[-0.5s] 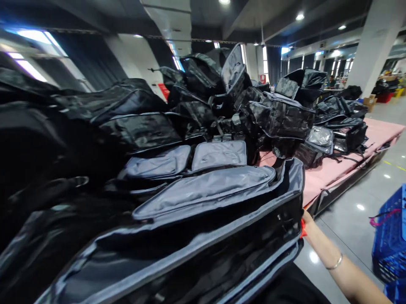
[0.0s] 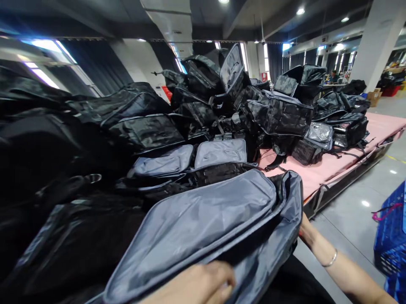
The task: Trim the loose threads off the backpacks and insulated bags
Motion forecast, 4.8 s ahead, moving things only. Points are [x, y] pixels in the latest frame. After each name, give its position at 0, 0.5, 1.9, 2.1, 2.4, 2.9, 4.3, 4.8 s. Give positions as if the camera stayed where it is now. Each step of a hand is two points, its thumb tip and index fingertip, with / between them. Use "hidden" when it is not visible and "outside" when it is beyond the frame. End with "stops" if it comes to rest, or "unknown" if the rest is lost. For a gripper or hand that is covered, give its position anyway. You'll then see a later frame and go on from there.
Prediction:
camouflage backpack with insulated compartment: hidden [202, 228] [206, 238] [209, 245] [204, 250] [206, 252] [201, 246] [199, 247]
red-handled thread snips: hidden hidden [255, 155] [233, 161] [233, 161] [223, 169] [213, 177] [210, 181]

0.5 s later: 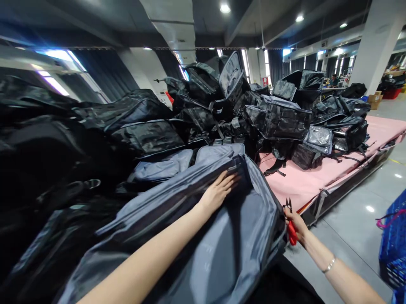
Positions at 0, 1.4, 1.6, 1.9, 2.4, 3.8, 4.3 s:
camouflage backpack with insulated compartment: [197, 236] [198, 248] [202, 255] [197, 260] [198, 263] [193, 257] [191, 258]
red-handled thread snips: hidden [251, 161] [230, 167] [230, 167] [218, 175] [208, 184] [205, 188]
left hand: [228, 194]/[241, 187] [200, 224]/[199, 234] unknown

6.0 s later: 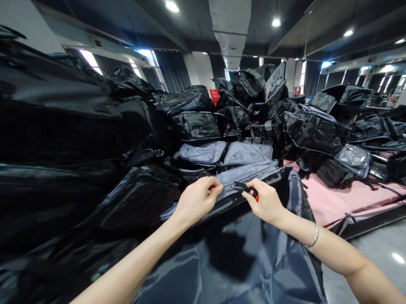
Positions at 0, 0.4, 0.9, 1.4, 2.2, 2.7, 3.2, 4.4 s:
camouflage backpack with insulated compartment: [235, 241] [236, 240] [235, 237] [237, 237] [239, 235] [232, 261] [243, 249] [226, 203]
red-handled thread snips: [250, 191] [251, 191] [259, 187] [257, 186] [248, 191] [260, 208] outside [289, 246]
left hand: [221, 187]/[219, 193] [222, 187]/[219, 193] [225, 185]/[221, 192] [238, 184]/[239, 185] [229, 180]/[226, 185] [223, 213]/[219, 192] [216, 190]/[213, 182] [191, 208]/[196, 194]
right hand: [245, 194]/[246, 190] [248, 192]/[248, 190] [253, 185]/[256, 184] [252, 186]/[254, 184] [242, 192]/[243, 193] [253, 219]/[255, 213] outside [286, 249]/[274, 253]

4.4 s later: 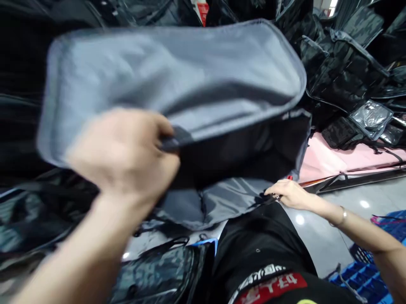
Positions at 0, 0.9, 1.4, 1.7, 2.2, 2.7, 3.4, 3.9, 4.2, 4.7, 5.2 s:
camouflage backpack with insulated compartment: [213, 148] [224, 168] [225, 166] [224, 165] [217, 163] [216, 164] [216, 166] [229, 208] [233, 208] [248, 202] [235, 192]
red-handled thread snips: [279, 194] [268, 203] [267, 202] [273, 200] [286, 195] [286, 194] [286, 183] [299, 195] [287, 191] [308, 185] [268, 223]
left hand: [162, 146]/[167, 131] [234, 215]/[235, 215] [234, 199]/[239, 205] [228, 198]/[238, 203] [215, 188]/[222, 197] [210, 191]/[223, 199] [186, 202]/[182, 212] [175, 228]/[182, 228] [182, 224]/[182, 220] [199, 228]/[204, 232] [212, 233]/[216, 237]
right hand: [276, 196]/[264, 198] [260, 192]/[268, 200] [259, 191]/[266, 200] [269, 187]/[267, 196] [281, 182]/[279, 187] [282, 182]/[281, 192] [278, 173]/[277, 172] [288, 189]/[285, 192] [279, 190]/[278, 189] [301, 179]/[301, 178] [267, 213]/[266, 206]

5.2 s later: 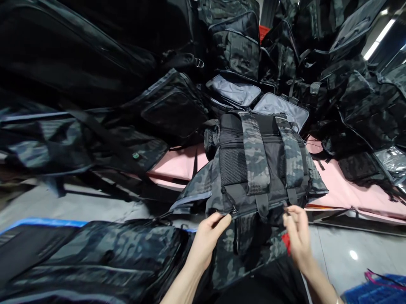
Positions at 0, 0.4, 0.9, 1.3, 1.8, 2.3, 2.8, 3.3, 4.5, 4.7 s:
camouflage backpack with insulated compartment: [260, 186] [259, 184] [258, 182] [258, 184] [251, 172] [255, 171] [271, 170] [265, 168] [247, 170] [248, 173]
red-handled thread snips: [287, 228] [257, 222] [268, 219] [262, 220] [244, 211] [314, 202] [329, 208] hidden [301, 218] [306, 206]
left hand: [231, 217]/[230, 224] [232, 217]/[233, 216] [225, 222]/[228, 224] [231, 209]/[237, 202] [188, 230]/[192, 232] [248, 244]/[255, 238] [263, 201]/[278, 194] [255, 186]/[267, 182] [224, 221]/[213, 232] [213, 218]/[202, 230]
right hand: [288, 218]/[287, 210] [250, 224]/[252, 217] [264, 218]/[263, 213] [254, 219]/[254, 203] [245, 204]/[236, 201] [310, 197]/[309, 195] [323, 191]/[317, 198] unknown

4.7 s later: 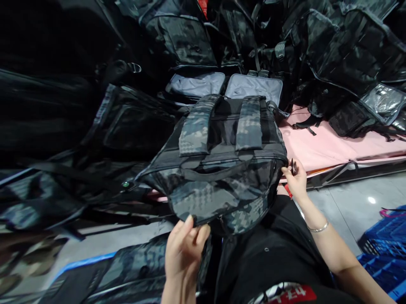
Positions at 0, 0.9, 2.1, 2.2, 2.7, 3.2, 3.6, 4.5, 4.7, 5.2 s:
camouflage backpack with insulated compartment: [222, 165] [225, 157] [230, 158] [234, 156] [230, 159] [222, 160] [224, 168] [221, 162] stops
red-handled thread snips: [292, 176] [250, 217] [292, 167] [296, 169] [287, 172] [297, 185] [284, 188] [222, 204] [222, 208] [235, 186]
left hand: [196, 217]/[192, 229] [221, 209]/[210, 232] unknown
right hand: [283, 169]/[286, 168] [245, 211]/[246, 214] [289, 162]/[284, 161] [286, 166]/[283, 166] [276, 164]/[273, 168] [278, 177]/[280, 184] [276, 191]/[275, 177] [228, 201]/[222, 205] [227, 206]/[219, 205] [232, 189]/[229, 185]

